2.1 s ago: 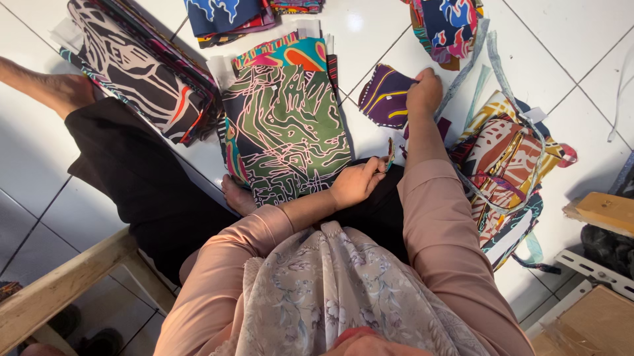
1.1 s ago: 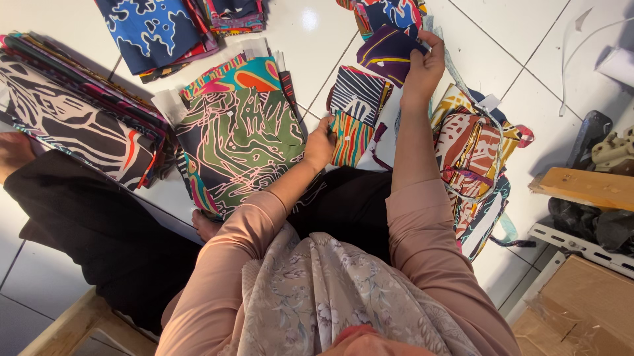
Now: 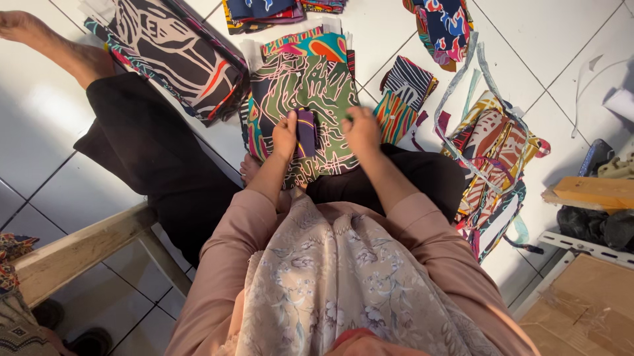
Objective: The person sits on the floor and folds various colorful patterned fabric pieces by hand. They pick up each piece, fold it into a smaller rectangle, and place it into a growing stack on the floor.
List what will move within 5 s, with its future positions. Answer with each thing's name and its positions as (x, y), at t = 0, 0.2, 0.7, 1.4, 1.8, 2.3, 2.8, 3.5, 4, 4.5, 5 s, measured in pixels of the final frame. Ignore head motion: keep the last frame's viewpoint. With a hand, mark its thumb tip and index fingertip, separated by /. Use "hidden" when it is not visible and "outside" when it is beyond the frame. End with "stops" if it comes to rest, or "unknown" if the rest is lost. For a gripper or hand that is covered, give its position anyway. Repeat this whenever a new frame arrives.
small purple fabric piece with yellow lines: (306, 133) (298, 132) (317, 136) (327, 129) hidden hidden hidden hidden hidden hidden hidden
green and black patterned fabric: (307, 104) (307, 104) (307, 104) (298, 123) (322, 113) (330, 115) (338, 105) (340, 104) (337, 106) (331, 113) (332, 112)
teal fabric with pink and orange swirls: (309, 47) (309, 47) (309, 47) (309, 47) (309, 47) (286, 113) (309, 49) (306, 51) (299, 54) (279, 95) (281, 111)
left hand: (293, 114)/(298, 120) (294, 131)/(283, 121) (314, 145)/(311, 136) (274, 156)/(258, 149) (339, 160)/(334, 135) (269, 139)/(256, 129) (326, 153)/(334, 134) (308, 157)/(312, 134) (321, 157)/(311, 146) (282, 160)/(273, 151) (277, 176)/(267, 149)
right hand: (346, 124)/(350, 114) (348, 141)/(365, 130) (321, 140)/(324, 141) (333, 131)/(334, 129) (337, 130)/(332, 126) (342, 133)/(333, 118) (337, 132)/(332, 126) (336, 130)/(329, 119) (333, 132)/(328, 123) (339, 135)/(329, 120) (350, 127)/(350, 108)

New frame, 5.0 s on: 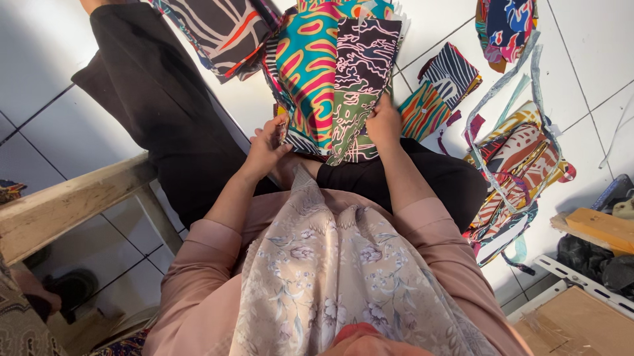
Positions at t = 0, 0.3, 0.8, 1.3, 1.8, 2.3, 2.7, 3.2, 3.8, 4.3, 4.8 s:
small purple fabric piece with yellow lines: hidden hidden hidden hidden hidden hidden hidden hidden (352, 109) (340, 101) (334, 101)
green and black patterned fabric: (361, 91) (359, 91) (359, 91) (359, 91) (359, 91) (359, 91) (359, 91) (358, 96) (345, 99) (327, 92) (333, 94)
teal fabric with pink and orange swirls: (309, 79) (304, 66) (307, 46) (308, 52) (304, 60) (303, 45) (329, 79) stops
stack of assorted patterned fabrics: (322, 87) (318, 88) (313, 98) (311, 94) (310, 93) (307, 97) (327, 84) stops
left hand: (290, 147)/(286, 117) (294, 144)/(292, 112) (267, 153)/(259, 128) (328, 139)/(311, 119) (306, 132)/(301, 124) (277, 139)/(276, 127) (309, 143)/(309, 126) (347, 159)/(352, 144) (295, 136)/(298, 113) (294, 128)/(293, 106) (299, 132)/(292, 106)
right hand: (376, 110)/(380, 90) (307, 146)/(312, 114) (343, 122)/(341, 119) (334, 126)/(329, 125) (315, 134)/(317, 130) (335, 116)/(329, 115) (382, 99)/(377, 97) (366, 114)/(361, 110) (361, 108)/(370, 99) (341, 104)/(346, 101) (373, 135)/(390, 122)

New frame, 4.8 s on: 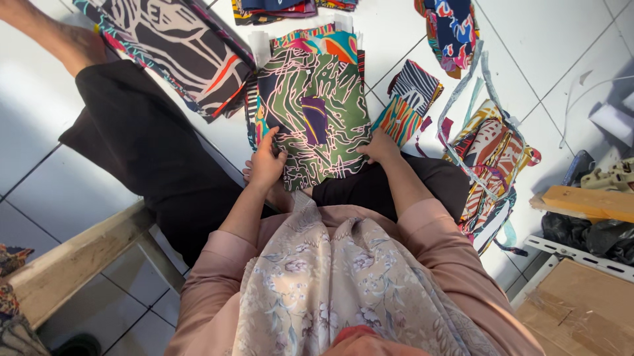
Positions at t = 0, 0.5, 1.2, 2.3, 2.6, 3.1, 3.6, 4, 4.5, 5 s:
green and black patterned fabric: (313, 114) (311, 112) (288, 117) (147, 30) (142, 17) (176, 25) stops
teal fabric with pink and orange swirls: (332, 45) (332, 45) (332, 45) (332, 45) (332, 45) (332, 45) (332, 45) (332, 45) (332, 45) (318, 91)
left hand: (285, 153)/(276, 128) (282, 155)/(272, 124) (278, 151)/(260, 130) (177, 67)/(164, 55) (209, 50)/(173, 18) (308, 149)/(302, 127) (305, 163)/(302, 138) (303, 162)/(301, 138) (307, 160)/(303, 140) (362, 154)/(366, 133)
right hand: (357, 147)/(372, 133) (353, 141)/(355, 132) (317, 136)/(319, 129) (305, 137)/(298, 138) (302, 138)/(298, 138) (347, 124)/(362, 110) (347, 127)/(355, 120) (345, 131)/(356, 120) (400, 125)/(411, 120) (399, 123)/(413, 114)

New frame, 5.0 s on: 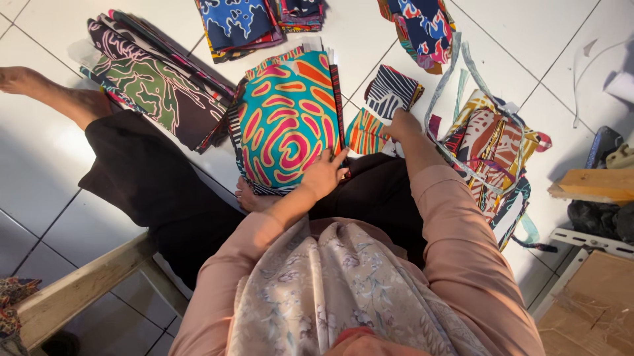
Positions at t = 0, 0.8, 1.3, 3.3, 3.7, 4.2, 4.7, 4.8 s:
small teal and orange striped fabric piece: (368, 132) (368, 123) (371, 122) (299, 100) hidden hidden hidden hidden
teal fabric with pink and orange swirls: (290, 121) (267, 124) (259, 121) (277, 141) (288, 134) (286, 141) (260, 144) (260, 141)
left hand: (344, 171)/(344, 150) (257, 168)/(256, 165) (265, 160)/(264, 137) (257, 172)/(229, 155) (290, 166)/(280, 144) (288, 161)/(282, 146) (235, 149)/(235, 153) (241, 151)/(233, 153)
right hand: (383, 132)/(396, 120) (391, 113)/(394, 110) (400, 110)/(400, 106) (298, 122)/(294, 107) (303, 151)/(304, 140) (341, 146)/(347, 140) (266, 207)/(267, 192) (267, 194)/(271, 183)

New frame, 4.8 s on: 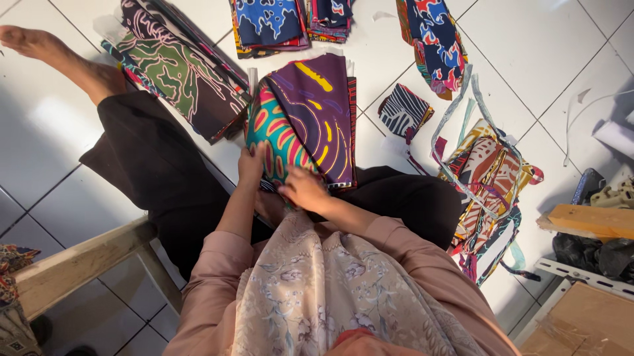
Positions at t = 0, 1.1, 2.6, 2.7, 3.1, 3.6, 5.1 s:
teal fabric with pink and orange swirls: (279, 136) (297, 125) (288, 135) (289, 138) (267, 121) (157, 64) (206, 71)
left hand: (261, 143)/(251, 145) (305, 167)/(303, 171) (279, 151)/(267, 148) (280, 148)/(262, 143) (265, 114)/(250, 84) (169, 91)/(133, 75) (244, 116)/(230, 97)
right hand: (283, 188)/(288, 178) (297, 198)/(307, 176) (301, 186)/(302, 169) (311, 177)/(313, 157) (313, 165)/(324, 140) (306, 177)/(309, 147) (304, 184)/(300, 165)

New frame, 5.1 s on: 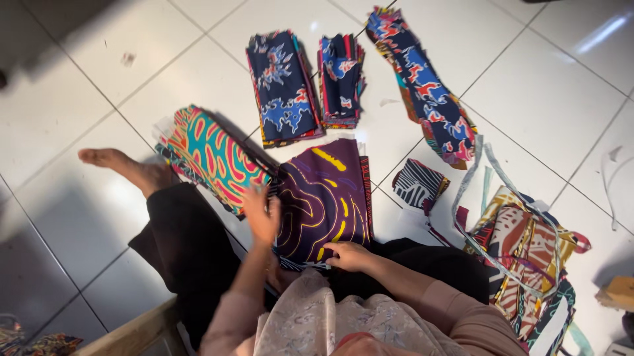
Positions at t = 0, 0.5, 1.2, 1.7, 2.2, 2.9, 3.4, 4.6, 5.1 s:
large purple fabric with yellow swirls: (320, 201) (320, 201) (330, 195) (327, 200) (366, 151) (344, 204) (349, 246) (349, 246) (348, 226)
left hand: (275, 200)/(265, 186) (347, 273)/(350, 254) (360, 255)/(352, 233) (349, 230)/(343, 213) (337, 142)/(337, 133) outside outside outside (366, 269)/(362, 240)
right hand: (326, 261)/(323, 243) (369, 240)/(378, 230) (354, 228)/(358, 228) (352, 222)/(351, 207) (364, 235)/(361, 203) (334, 264)/(331, 251) (364, 131)/(361, 94) (417, 196)/(425, 179) (415, 206)/(430, 192)

